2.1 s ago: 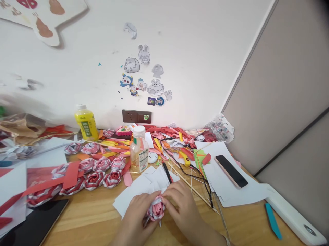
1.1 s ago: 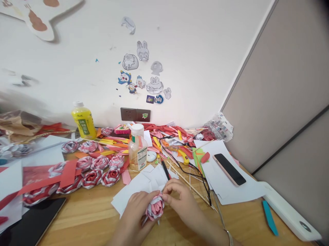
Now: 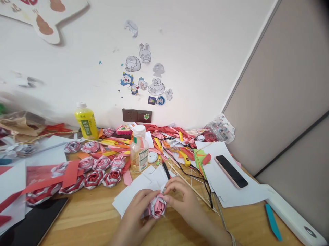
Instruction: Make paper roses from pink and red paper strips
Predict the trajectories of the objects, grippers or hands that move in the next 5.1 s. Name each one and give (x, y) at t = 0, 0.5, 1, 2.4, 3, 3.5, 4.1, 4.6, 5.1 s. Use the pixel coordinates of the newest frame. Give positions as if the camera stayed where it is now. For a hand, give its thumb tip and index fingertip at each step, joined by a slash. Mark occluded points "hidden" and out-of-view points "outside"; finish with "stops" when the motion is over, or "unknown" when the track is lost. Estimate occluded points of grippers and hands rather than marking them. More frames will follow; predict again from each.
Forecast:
pink and white paper rose: (158, 206) (158, 210) (159, 211) (161, 214) (159, 204) (154, 195) (151, 195) (152, 202) (155, 213)
left hand: (156, 211)/(162, 193) (155, 213)/(164, 195) (155, 214)/(165, 196) (156, 215)/(166, 197) (156, 212)/(157, 193) (151, 201)/(151, 181) (153, 201)/(150, 181) (156, 208)/(154, 186) (157, 216)/(162, 198)
right hand: (162, 195)/(164, 196) (165, 198)/(163, 203) (164, 197)/(164, 200) (165, 203)/(165, 204) (166, 192)/(166, 194) (162, 198)/(164, 193) (158, 206)/(157, 191) (159, 210)/(156, 197) (161, 201)/(160, 202)

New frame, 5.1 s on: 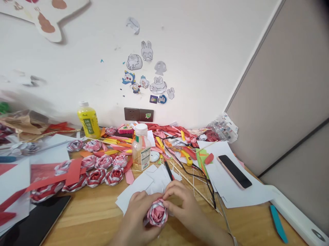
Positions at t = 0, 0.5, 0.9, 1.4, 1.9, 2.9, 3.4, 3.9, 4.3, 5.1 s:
left hand: (159, 216)/(165, 198) (155, 211)/(162, 194) (155, 209)/(162, 196) (156, 207)/(162, 196) (156, 209)/(163, 196) (154, 208)/(159, 192) (156, 209)/(161, 193) (156, 211)/(162, 194) (156, 211)/(162, 194) (155, 215)/(162, 194)
right hand: (163, 201)/(163, 202) (163, 204)/(162, 203) (167, 203)/(163, 208) (166, 201)/(164, 208) (166, 204)/(162, 207) (166, 201)/(159, 201) (165, 205)/(157, 204) (166, 212)/(157, 210) (163, 214)/(154, 207) (163, 216)/(155, 209)

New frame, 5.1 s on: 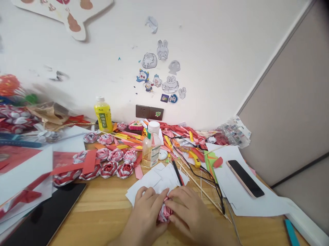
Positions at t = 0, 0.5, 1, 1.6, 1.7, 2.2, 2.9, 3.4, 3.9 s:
pink and white paper rose: (165, 211) (165, 213) (166, 210) (166, 195) (165, 195) (168, 194) (167, 194) stops
left hand: (162, 211)/(171, 191) (164, 216)/(171, 191) (163, 212)/(169, 190) (164, 202)/(163, 180) (165, 203)/(164, 182) (168, 202)/(167, 180) (168, 203)/(167, 184) (162, 201)/(164, 184) (162, 201)/(164, 185)
right hand: (172, 213)/(165, 205) (174, 211)/(164, 208) (172, 210)/(163, 203) (177, 194)/(172, 189) (175, 194)/(172, 192) (177, 190)/(173, 195) (175, 194)/(171, 192) (173, 196)/(175, 201) (171, 195)/(173, 200)

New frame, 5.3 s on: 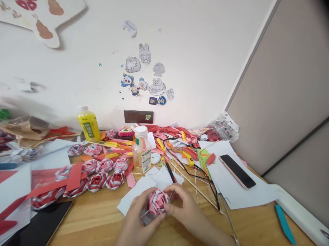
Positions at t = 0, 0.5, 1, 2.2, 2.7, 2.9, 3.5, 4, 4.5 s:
pink and white paper rose: (158, 202) (159, 203) (160, 205) (159, 204) (160, 205) (159, 205) (160, 207) (160, 207) (163, 210)
left hand: (159, 211)/(156, 191) (159, 211)/(157, 192) (160, 210)/(158, 193) (160, 211)/(158, 194) (161, 212)/(160, 195) (161, 211)/(160, 196) (161, 212)/(161, 196) (161, 212)/(161, 196) (160, 214)/(164, 200)
right hand: (164, 206)/(164, 195) (164, 203)/(162, 196) (163, 208)/(162, 198) (162, 206)/(161, 198) (164, 203)/(162, 198) (166, 202)/(168, 199) (167, 200)/(168, 205) (166, 203)/(167, 206) (167, 204)/(172, 208)

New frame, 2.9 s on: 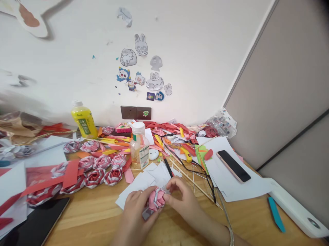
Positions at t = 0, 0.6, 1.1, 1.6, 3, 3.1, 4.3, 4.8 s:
right hand: (164, 196)/(166, 193) (165, 195)/(166, 199) (163, 198)/(165, 200) (164, 198)/(169, 202) (167, 195)/(167, 199) (169, 195)/(167, 199) (168, 200)/(167, 202) (169, 198)/(162, 200)

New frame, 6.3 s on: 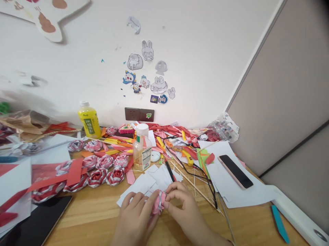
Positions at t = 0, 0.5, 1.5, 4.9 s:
pink and white paper rose: (159, 203) (159, 202) (159, 201) (157, 197)
left hand: (155, 204)/(160, 194) (155, 204)/(160, 193) (154, 203)/(156, 192) (153, 198)/(156, 187)
right hand: (164, 202)/(163, 207) (162, 204)/(162, 208) (162, 202)/(160, 204) (159, 199)/(159, 199)

